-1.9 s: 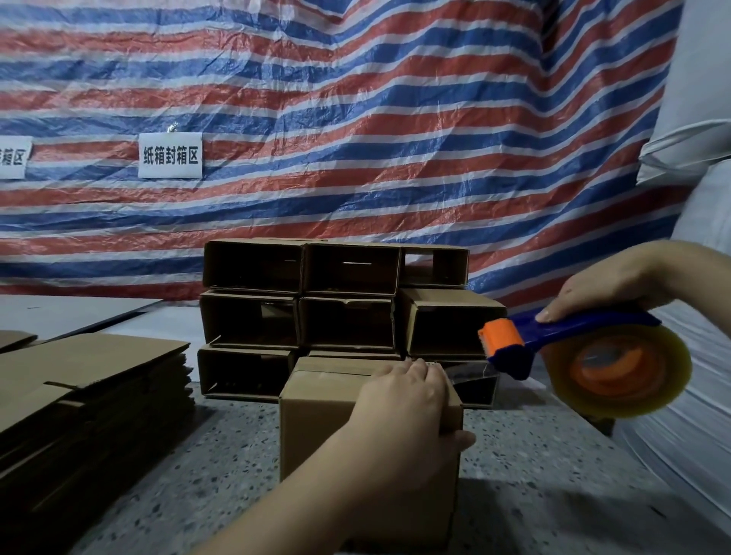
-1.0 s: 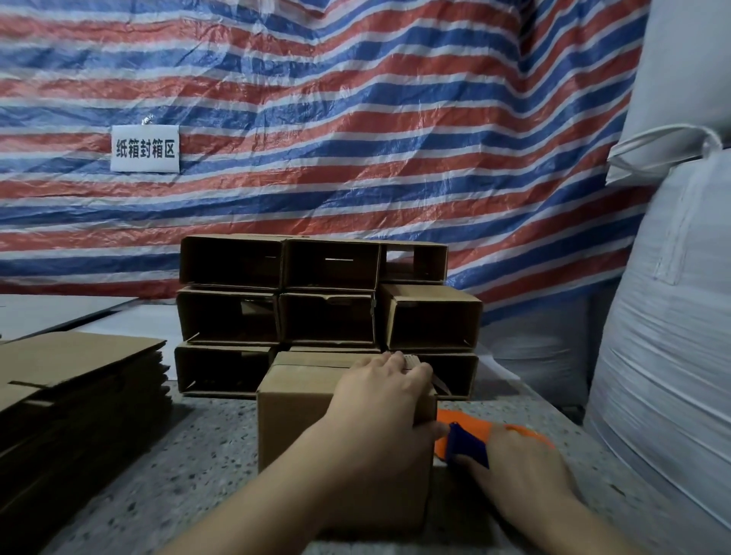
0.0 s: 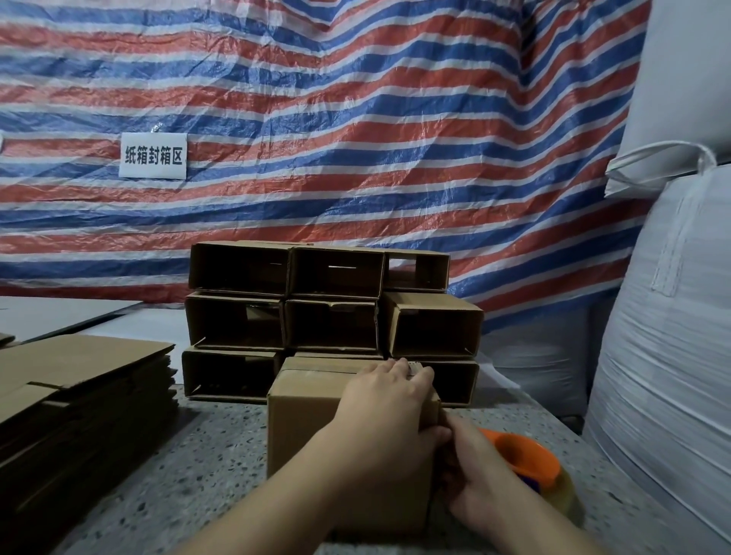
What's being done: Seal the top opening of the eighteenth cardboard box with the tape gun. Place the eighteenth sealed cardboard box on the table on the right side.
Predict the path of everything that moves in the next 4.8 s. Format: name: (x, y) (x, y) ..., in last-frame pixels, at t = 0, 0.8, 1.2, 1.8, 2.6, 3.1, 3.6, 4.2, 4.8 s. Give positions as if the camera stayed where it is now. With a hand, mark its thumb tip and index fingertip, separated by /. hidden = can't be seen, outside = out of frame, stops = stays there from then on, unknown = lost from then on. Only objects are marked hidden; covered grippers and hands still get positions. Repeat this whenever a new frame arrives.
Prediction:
small brown cardboard box: (352, 450) (357, 446) (357, 446) (366, 425) (461, 260) (456, 243) (432, 271) (432, 275) (426, 275)
left hand: (451, 417)/(437, 353) (361, 346)/(344, 292) (284, 420)/(280, 381) (288, 416)/(293, 383) (423, 295)/(410, 249) (417, 244)/(410, 228) (399, 266)/(393, 245) (401, 266)/(391, 239) (405, 272)/(382, 301)
right hand: (426, 406)/(400, 433) (455, 392)/(430, 391) (411, 425)/(427, 380) (419, 431)/(418, 405) (531, 252)/(517, 257) (506, 221)/(499, 236) (472, 245)/(472, 265) (477, 243)/(479, 264) (462, 233)/(448, 256)

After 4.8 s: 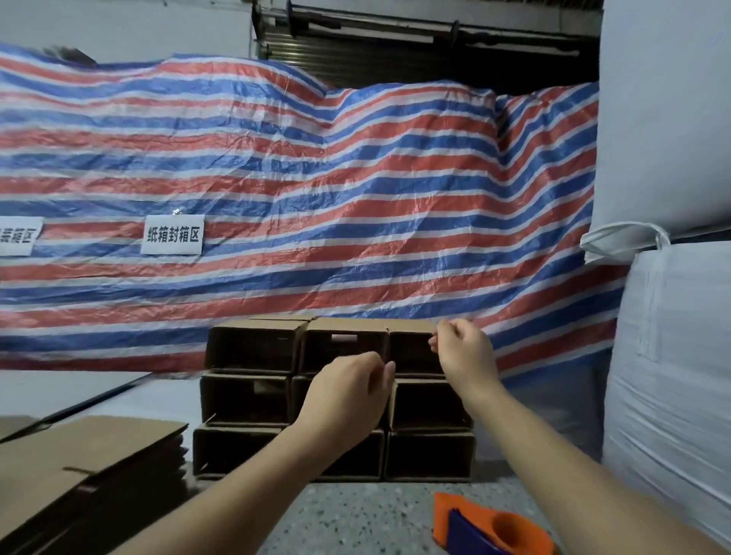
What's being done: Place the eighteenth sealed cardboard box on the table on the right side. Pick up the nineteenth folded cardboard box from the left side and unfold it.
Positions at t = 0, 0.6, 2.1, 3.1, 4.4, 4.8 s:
small brown cardboard box: (69, 458) (69, 458) (29, 496) (252, 397) (333, 520) (325, 520)
left hand: (393, 361)/(374, 388) (263, 538)/outside outside/(71, 522) (149, 321)/(166, 322) (247, 412)/(276, 433) (245, 414)/(266, 436)
right hand: (442, 321)/(432, 342) (334, 503)/(320, 543) (186, 468)/(181, 423) (328, 318)/(336, 319) (421, 413)/(415, 433) (415, 414)/(403, 443)

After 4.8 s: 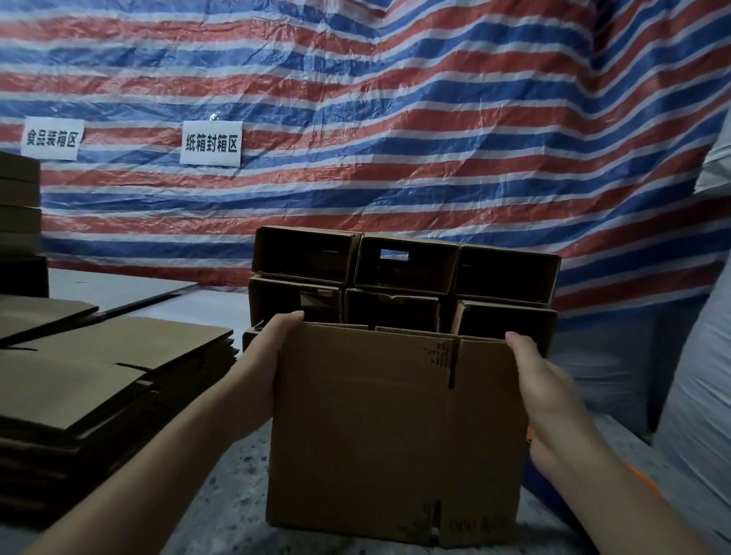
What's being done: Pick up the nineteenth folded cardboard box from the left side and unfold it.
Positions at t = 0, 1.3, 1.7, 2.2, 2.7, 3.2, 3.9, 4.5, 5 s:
small brown cardboard box: (396, 433) (417, 432) (419, 434) (421, 436) (423, 439) (422, 445) (419, 451) (420, 457) (420, 457)
left hand: (306, 312)/(328, 340) (339, 327)/(362, 342) unknown

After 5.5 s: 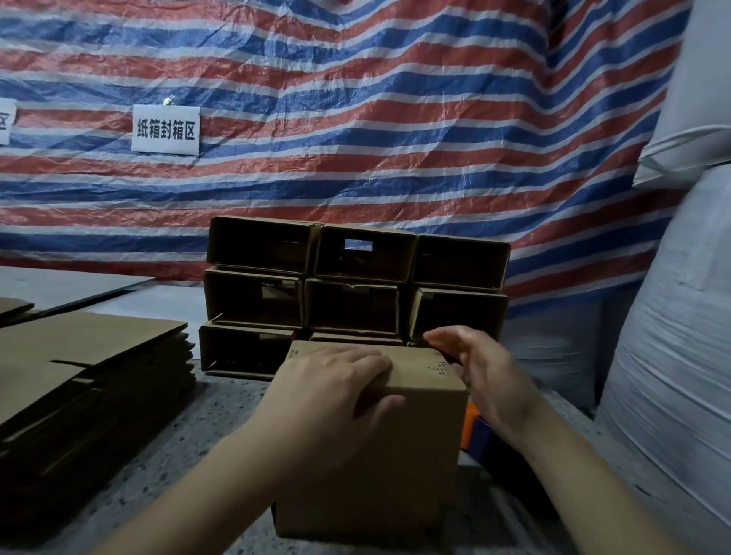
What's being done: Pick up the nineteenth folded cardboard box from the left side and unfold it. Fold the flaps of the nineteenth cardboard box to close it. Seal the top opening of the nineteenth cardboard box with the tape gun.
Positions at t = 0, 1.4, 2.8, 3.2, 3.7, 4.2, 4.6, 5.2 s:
orange and blue tape gun: (493, 446) (422, 281) (392, 297) (432, 302) (410, 308) (397, 311) stops
left hand: (406, 393)/(396, 363) (404, 391)/(393, 357) (313, 291)/(316, 306) (292, 296)/(301, 309) (279, 322)/(278, 338) (275, 342)/(273, 363) (286, 352)/(284, 377) (290, 349)/(301, 388)
right hand: (448, 329)/(419, 343) (426, 224)/(416, 259) (374, 251)/(381, 278) (394, 260)/(407, 280) (365, 273)/(379, 298) (350, 284)/(379, 307) (347, 284)/(373, 305) (349, 287)/(367, 301)

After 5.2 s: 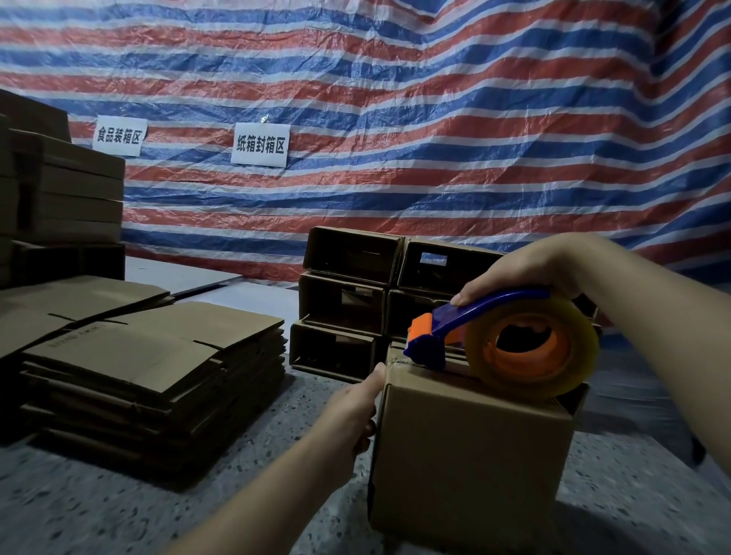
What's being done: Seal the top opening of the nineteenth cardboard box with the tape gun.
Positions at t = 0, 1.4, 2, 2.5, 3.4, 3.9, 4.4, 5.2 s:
orange and blue tape gun: (512, 339) (568, 340) (589, 341) (605, 352) (675, 376) (730, 381) (730, 398) outside
left hand: (389, 357)/(389, 394) (403, 345)/(404, 335) (451, 377)/(438, 355) (462, 373)/(448, 352) (544, 408)/(483, 367) (557, 432)/(497, 382) (595, 449)/(528, 361) (585, 441)/(549, 371)
right hand: (455, 305)/(463, 319) (485, 324)/(523, 339) (505, 318)/(534, 334) (508, 328)/(542, 340) (565, 338)/(583, 357) (617, 346)/(626, 367) (614, 359)/(612, 378) (656, 363)/(668, 383)

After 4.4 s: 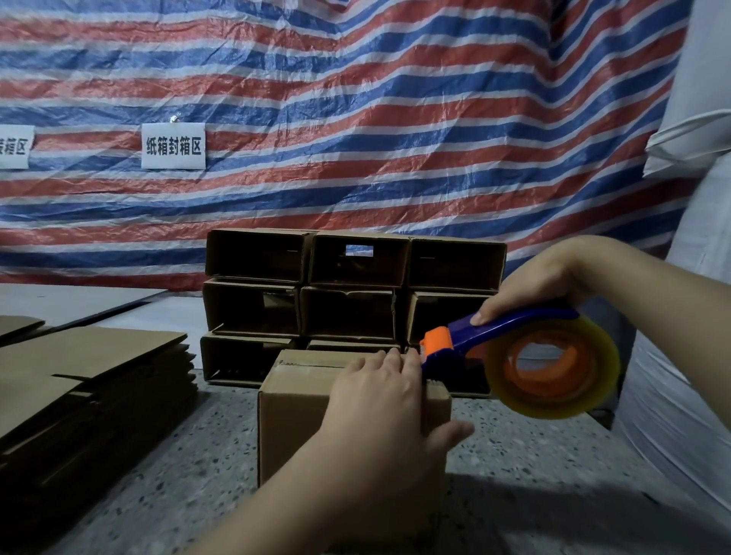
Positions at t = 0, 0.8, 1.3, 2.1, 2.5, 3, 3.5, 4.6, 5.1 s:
orange and blue tape gun: (530, 358) (574, 356) (569, 412) (537, 472) stops
left hand: (470, 422)/(417, 343) (462, 415)/(434, 350) (461, 416)/(432, 351) (461, 413)/(433, 349) (460, 413)/(434, 350) (457, 416)/(427, 349) (447, 392)/(417, 348) (262, 424)/(259, 376) unknown
right hand: (479, 330)/(498, 347) (518, 329)/(542, 344) (531, 412)/(553, 385) (485, 359)/(500, 413) (440, 365)/(426, 402) (435, 376)/(410, 398) (429, 355)/(413, 386) (443, 400)/(436, 370) (432, 388)/(420, 425)

